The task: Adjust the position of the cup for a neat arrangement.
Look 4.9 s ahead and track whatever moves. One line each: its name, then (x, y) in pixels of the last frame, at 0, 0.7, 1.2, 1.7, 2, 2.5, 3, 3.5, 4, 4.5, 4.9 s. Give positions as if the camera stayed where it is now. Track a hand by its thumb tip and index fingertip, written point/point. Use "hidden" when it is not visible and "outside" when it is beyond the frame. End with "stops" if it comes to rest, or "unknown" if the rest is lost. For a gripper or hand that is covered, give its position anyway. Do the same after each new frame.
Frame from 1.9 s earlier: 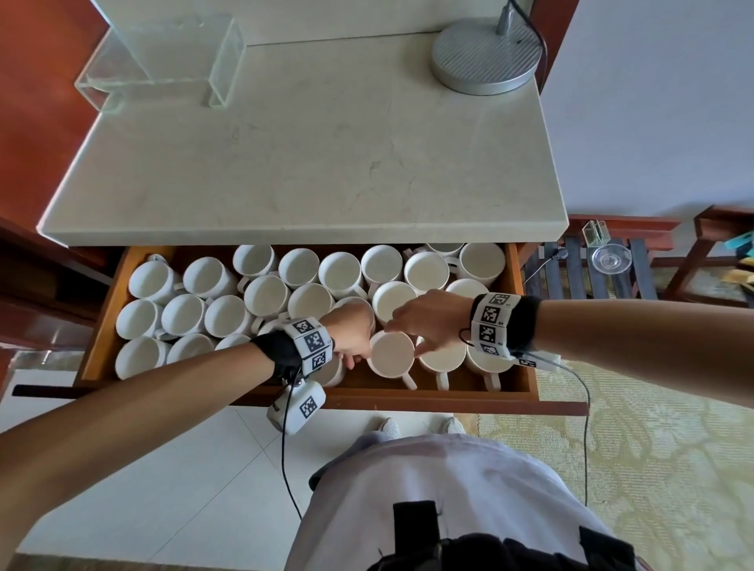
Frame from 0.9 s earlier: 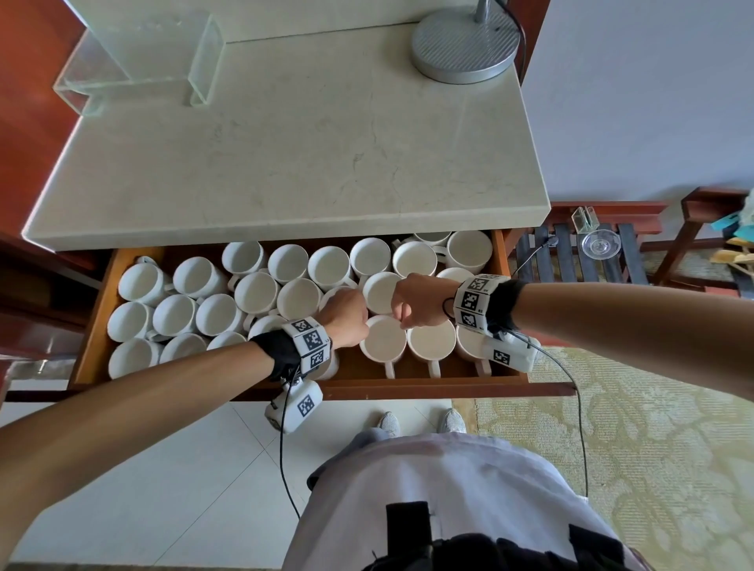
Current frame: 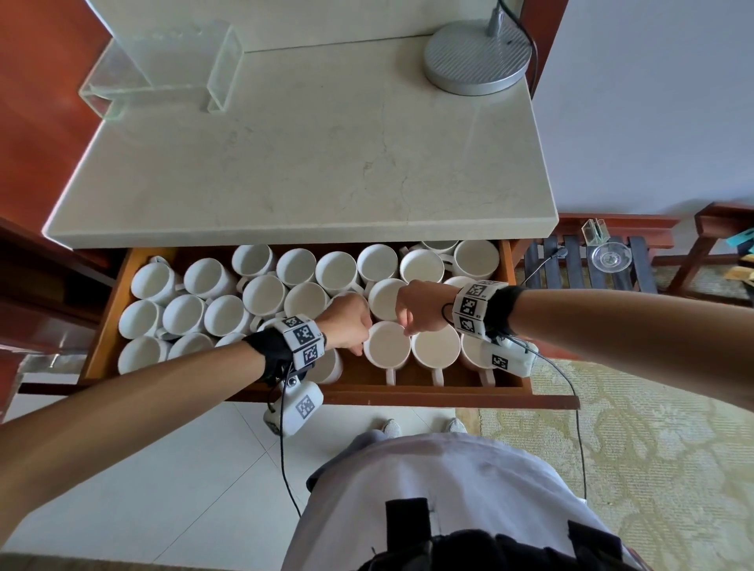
white mug: (325, 366) (325, 366) (303, 360) (314, 349) (325, 347) (337, 343) (339, 344) stops
white mug: (347, 309) (347, 309) (341, 313) (336, 302) (340, 297) stops
left hand: (358, 340)/(366, 335) (315, 332)/(312, 328) (310, 329)/(299, 332) (307, 325)/(298, 325) (305, 334)/(301, 337) (317, 333)/(313, 338) (317, 332)/(313, 342) (316, 331)/(313, 342) (316, 327)/(307, 336) (249, 326)/(249, 314) (250, 336)/(240, 334)
right hand: (406, 334)/(407, 328) (357, 330)/(356, 329) (352, 332)/(353, 320) (344, 309)/(355, 311) (364, 297)/(363, 305) (348, 333)/(354, 327) (356, 344)/(357, 337) (357, 339)/(356, 333) (354, 339)/(352, 329) (305, 329)/(291, 314) (289, 347)/(282, 339)

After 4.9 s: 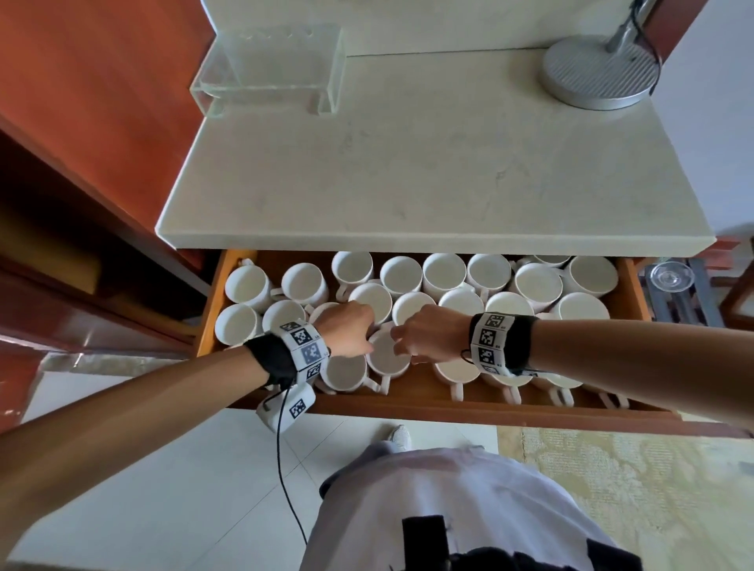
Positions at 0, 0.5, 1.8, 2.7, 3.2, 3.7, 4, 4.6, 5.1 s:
white mug: (388, 354) (390, 356) (408, 357) stops
white mug: (326, 314) (326, 314) (326, 314) (326, 314) (337, 326) (336, 324) (333, 315) (332, 303) (329, 302)
left hand: (368, 346)/(359, 345) (365, 331)/(366, 335) (382, 340)/(388, 346) (381, 341)/(381, 344) (332, 327)/(345, 321) (323, 333)/(306, 338) (320, 322)/(302, 326) (337, 334)/(328, 331) (334, 343)/(329, 349)
right hand: (413, 360)/(401, 351) (414, 363)/(410, 366) (436, 357)/(427, 361) (428, 353)/(421, 351) (401, 356)/(361, 341) (371, 324)/(371, 314) (370, 313)/(378, 315) (357, 339)/(363, 329) (365, 346)/(364, 343)

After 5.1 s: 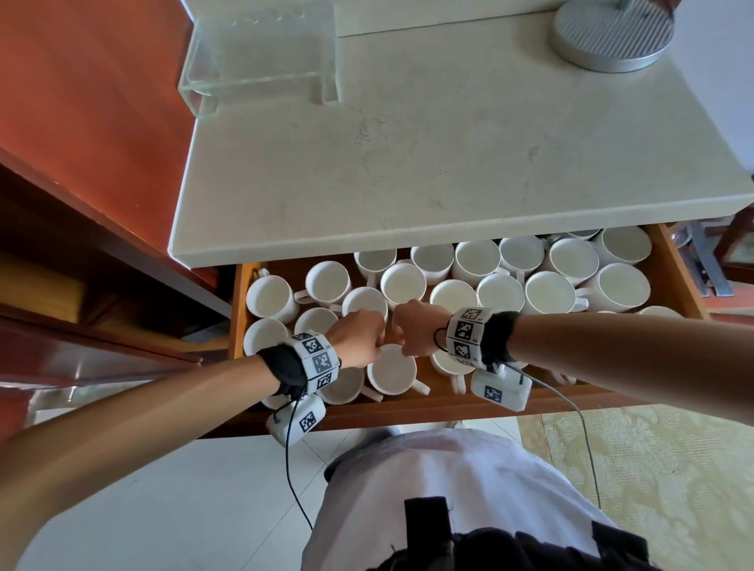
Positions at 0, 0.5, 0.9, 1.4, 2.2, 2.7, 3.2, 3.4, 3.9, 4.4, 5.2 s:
white mug: (392, 370) (402, 362) (406, 357) (407, 357) (409, 364) stops
wide white mug: (342, 384) (342, 384) (342, 384) (342, 384) (342, 384) (339, 377) (355, 374) (356, 373) (357, 367) (356, 360) (356, 357)
white mug: (316, 324) (316, 324) (316, 324) (316, 324) (321, 330) (323, 320) (315, 306) stops
left hand: (377, 347)/(375, 355) (379, 344)/(378, 352) (388, 336)/(396, 339) (382, 332)/(394, 340) (305, 358)/(297, 354) (316, 337)/(310, 341) (331, 343)/(318, 340) (339, 370)/(326, 364) (338, 354)/(340, 350) (335, 353)/(338, 338) (334, 346)/(342, 344)
right hand: (411, 347)/(409, 344) (421, 346)/(400, 336) (422, 334)/(416, 333) (421, 334)/(420, 328) (352, 362)/(349, 348) (359, 352)/(339, 346) (371, 361)/(336, 344) (383, 368)/(361, 364) (389, 377)/(392, 361) (396, 376)/(377, 369) (401, 372)/(374, 370)

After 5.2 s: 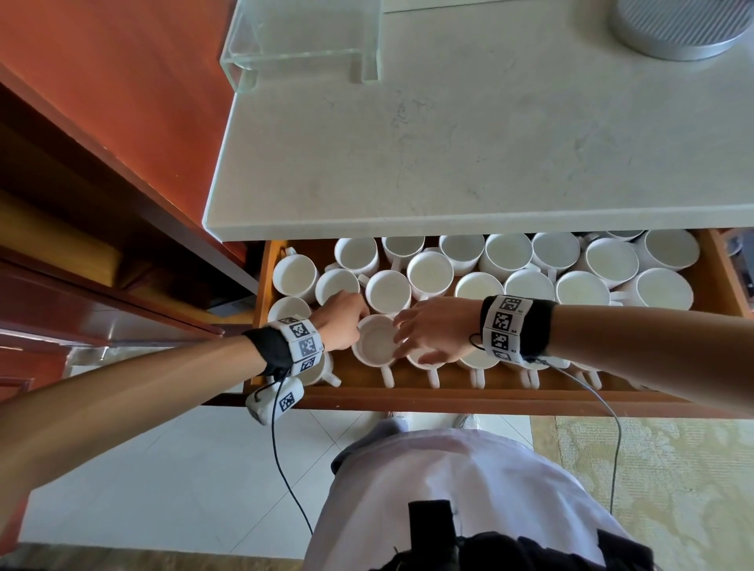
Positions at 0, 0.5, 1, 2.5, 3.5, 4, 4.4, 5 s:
white mug: (312, 366) (312, 366) (312, 366) (324, 353) (328, 347) (329, 346) (325, 340) (331, 316)
left hand: (355, 329)/(363, 327) (355, 324)/(360, 332) (352, 339)/(356, 331) (332, 329)/(335, 328) (296, 350)/(291, 337) (282, 346)/(284, 343) (290, 337)/(288, 345) (303, 336)/(299, 333)
right hand: (420, 360)/(393, 356) (422, 358)/(393, 356) (419, 359)/(391, 353) (380, 356)/(352, 356) (354, 353)/(343, 362) (349, 352)/(348, 358) (347, 351)/(342, 358) (352, 329)/(349, 333)

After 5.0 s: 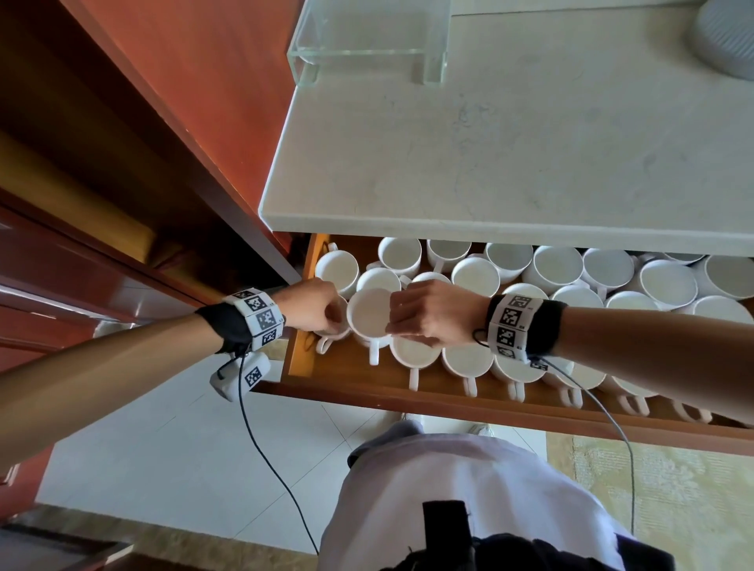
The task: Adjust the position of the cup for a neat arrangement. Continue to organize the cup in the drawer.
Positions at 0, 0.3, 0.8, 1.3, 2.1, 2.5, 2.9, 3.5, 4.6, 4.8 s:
white mug: (372, 314) (380, 288) (390, 277) (407, 271) (409, 268) (409, 268) (408, 270) (410, 277) (332, 295) (329, 298)
white mug: (333, 319) (336, 327) (342, 345) (370, 346) stops
white mug: (337, 271) (337, 271) (337, 271) (337, 271) (342, 273) (349, 292) (352, 294) (356, 275) (349, 271) (349, 271)
left hand: (344, 331)/(340, 328) (333, 336)/(324, 340) (346, 362)/(328, 361) (377, 367)/(365, 369) (332, 289)/(326, 286) (346, 300)/(342, 307) (348, 301)/(343, 312) (361, 288)/(351, 295) (317, 286)/(306, 300) (317, 285)/(312, 294)
right hand: (399, 329)/(394, 333) (404, 309)/(399, 310) (417, 299)/(409, 300) (429, 295)/(423, 294) (429, 291)/(424, 291) (428, 291)/(423, 291) (428, 292)/(424, 294) (432, 299)/(426, 300) (360, 314)/(347, 313) (348, 318)/(344, 319)

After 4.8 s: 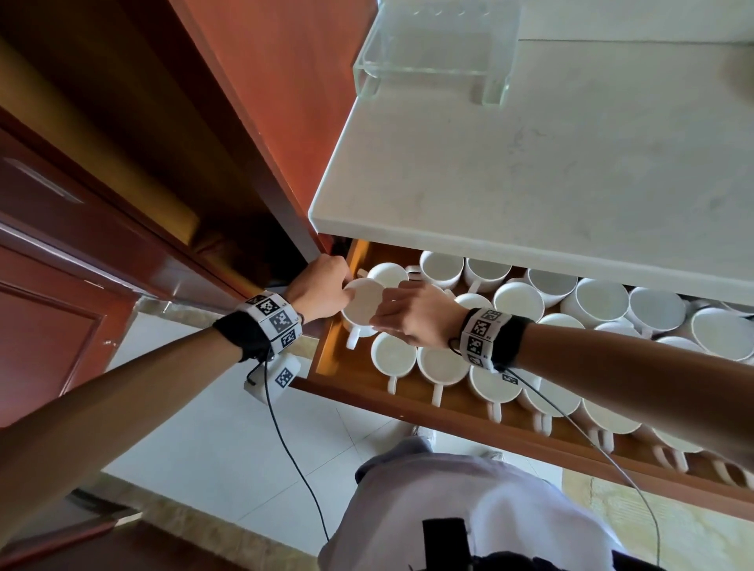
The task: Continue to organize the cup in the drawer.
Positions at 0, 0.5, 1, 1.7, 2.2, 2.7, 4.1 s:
white mug: (364, 304) (358, 317) (357, 324) stops
white mug: (388, 278) (388, 278) (388, 278) (387, 284) (387, 287) (388, 288) (405, 278)
white mug: (424, 306) (424, 306) (424, 306) (424, 306) (424, 306) (416, 305) (442, 298)
left hand: (354, 290)/(348, 298) (350, 304)/(344, 307) (348, 308)/(345, 302) (356, 305)/(359, 301) (354, 299)/(356, 302) (386, 289)/(379, 291) (391, 286)/(388, 293)
right hand: (381, 326)/(376, 326) (380, 334)/(376, 337) (377, 337)/(364, 342) (406, 347)/(384, 333) (423, 335)/(406, 316) (411, 321)/(416, 306) (421, 293)/(410, 278)

